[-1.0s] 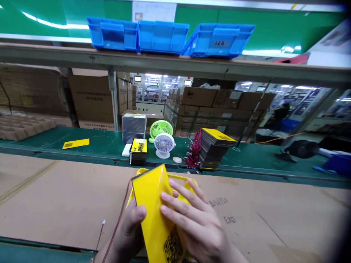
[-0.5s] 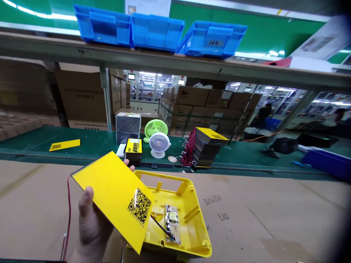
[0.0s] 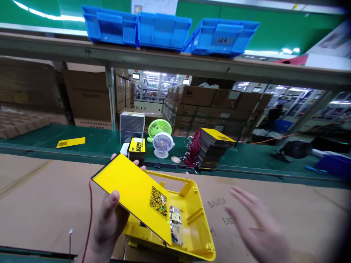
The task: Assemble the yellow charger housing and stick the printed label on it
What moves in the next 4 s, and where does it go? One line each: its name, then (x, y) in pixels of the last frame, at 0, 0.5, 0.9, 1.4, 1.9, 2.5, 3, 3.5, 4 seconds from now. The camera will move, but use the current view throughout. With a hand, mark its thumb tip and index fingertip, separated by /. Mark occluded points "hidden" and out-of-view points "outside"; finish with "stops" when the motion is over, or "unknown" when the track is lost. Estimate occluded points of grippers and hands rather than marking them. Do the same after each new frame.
yellow charger housing: (173, 216) (173, 216) (173, 216) (169, 218) (173, 218) (174, 220) (177, 219) (179, 219) (179, 221)
yellow QR code panel with wire: (134, 194) (165, 168) (161, 169) (163, 171) (159, 174) (159, 173) (160, 183) (159, 182) (176, 181)
left hand: (113, 184)/(117, 163) (146, 175)/(139, 161) (142, 166)/(144, 168) (141, 169)/(144, 171) (146, 173)/(151, 169) (146, 173)/(153, 169) (143, 175)/(151, 173) (147, 175)/(149, 174) (145, 176)/(146, 179)
right hand: (216, 212)/(217, 192) (188, 171)/(184, 169) (179, 169)/(176, 168) (182, 175)/(179, 177) (170, 174)/(163, 157) (172, 175)/(165, 160) (166, 177)/(164, 175) (165, 175)/(167, 176) (146, 187)/(151, 190)

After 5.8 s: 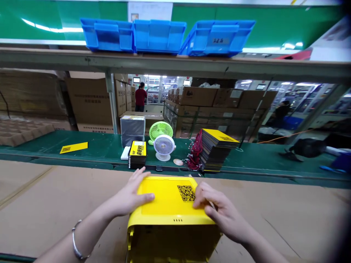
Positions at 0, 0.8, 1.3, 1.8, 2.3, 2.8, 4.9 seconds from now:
yellow charger housing: (171, 219) (167, 208) (168, 206) (168, 205) (168, 206) (166, 214) (166, 214)
yellow QR code panel with wire: (169, 194) (168, 187) (169, 185) (171, 185) (171, 187) (185, 198) (185, 198)
printed yellow and black label: (138, 148) (138, 148) (138, 148) (138, 148) (136, 153) (156, 170) (165, 207)
white and blue backing paper: hidden hidden hidden hidden hidden (156, 170) (175, 241)
left hand: (151, 196)/(150, 174) (150, 171)/(147, 170) (148, 172)/(146, 172) (150, 159)/(146, 162) (134, 163)/(137, 157) (136, 159)/(129, 147) (148, 186)/(184, 195)
right hand: (198, 206)/(197, 207) (179, 176)/(179, 171) (178, 177)/(177, 171) (176, 173)/(176, 175) (176, 174)/(177, 176) (184, 167)/(183, 168) (219, 236)/(214, 243)

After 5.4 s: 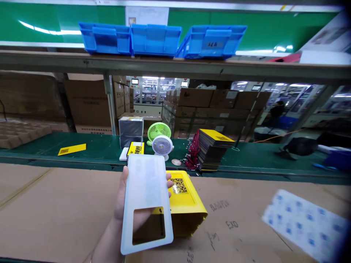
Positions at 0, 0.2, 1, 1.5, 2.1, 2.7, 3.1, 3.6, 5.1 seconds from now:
printed yellow and black label: (147, 201) (149, 204) (161, 210) (161, 185) (164, 187) (165, 186) (164, 186) (165, 187) (162, 187)
left hand: (129, 167)/(158, 166) (132, 168)/(162, 168) (144, 195)/(148, 169) (158, 214)/(158, 175) (168, 214)/(163, 178) (169, 211)/(163, 179) (164, 208)/(160, 180) (165, 213)/(162, 182) (159, 203)/(157, 174)

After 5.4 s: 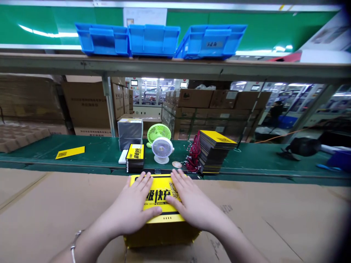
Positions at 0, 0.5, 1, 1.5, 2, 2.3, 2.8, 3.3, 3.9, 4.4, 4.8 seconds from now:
yellow charger housing: (163, 218) (163, 218) (165, 214) (209, 202) (336, 199) (322, 191) stops
printed yellow and black label: (162, 195) (162, 195) (164, 189) (175, 205) hidden hidden hidden hidden hidden hidden hidden
yellow QR code panel with wire: (218, 137) (218, 137) (218, 137) (218, 137) (218, 137) (218, 137) (213, 134) (213, 134) (214, 133) (195, 114) (148, 183)
left hand: (161, 209)/(156, 178) (145, 207)/(147, 184) (129, 237)/(125, 204) (167, 214)/(171, 207) (160, 209)/(162, 209) (161, 210)/(162, 210) (162, 209)/(163, 209) (163, 208)/(163, 209) (162, 208)/(163, 209) (161, 208)/(163, 209) (141, 204)/(151, 192)
right hand: (168, 199)/(171, 174) (183, 204)/(179, 179) (196, 223)/(191, 223) (186, 228)/(180, 211) (273, 187)/(282, 187) (226, 146)/(231, 140) (213, 142)/(215, 143) (212, 139)/(228, 139) (213, 139)/(228, 132) (200, 136)/(206, 120) (163, 209)/(165, 179)

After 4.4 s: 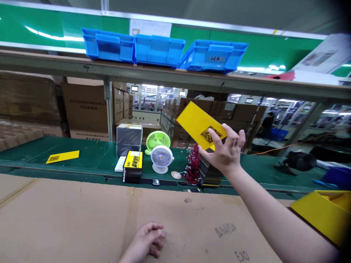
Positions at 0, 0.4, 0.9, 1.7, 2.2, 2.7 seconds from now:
yellow QR code panel with wire: (201, 126) (150, 204) (153, 254) (138, 236) (143, 238) (138, 235)
left hand: (161, 228)/(162, 228) (138, 225)/(149, 209) (147, 238)/(157, 228) (121, 210)/(143, 207) (128, 211)/(149, 211) (130, 210)/(141, 209)
right hand: (203, 148)/(210, 132) (165, 233)/(168, 196) (154, 211)/(156, 196) (210, 240)/(209, 239) unknown

